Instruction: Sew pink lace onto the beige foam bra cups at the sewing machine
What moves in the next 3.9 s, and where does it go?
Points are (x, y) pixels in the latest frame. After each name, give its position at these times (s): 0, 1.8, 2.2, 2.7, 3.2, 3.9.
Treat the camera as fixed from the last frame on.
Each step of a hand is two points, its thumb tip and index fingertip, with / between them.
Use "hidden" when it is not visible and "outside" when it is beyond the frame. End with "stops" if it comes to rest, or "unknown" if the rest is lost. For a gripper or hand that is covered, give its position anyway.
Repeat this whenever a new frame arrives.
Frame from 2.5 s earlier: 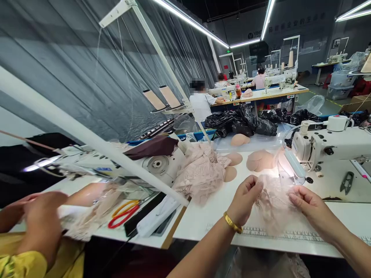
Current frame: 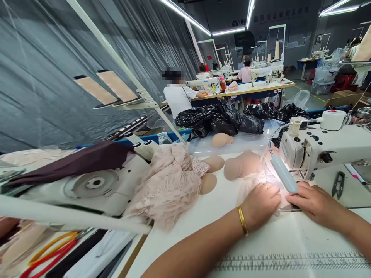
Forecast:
pink lace piece: (255, 185) (269, 166) (253, 198) (268, 214) (271, 219) (309, 256)
beige foam bra cup: hidden hidden (263, 216) (274, 249) (279, 240) (305, 252)
right hand: (300, 199)/(285, 202) (297, 196)/(290, 198) (284, 210)/(283, 192) (293, 222)/(288, 198) (292, 225)/(291, 196) (300, 221)/(291, 220)

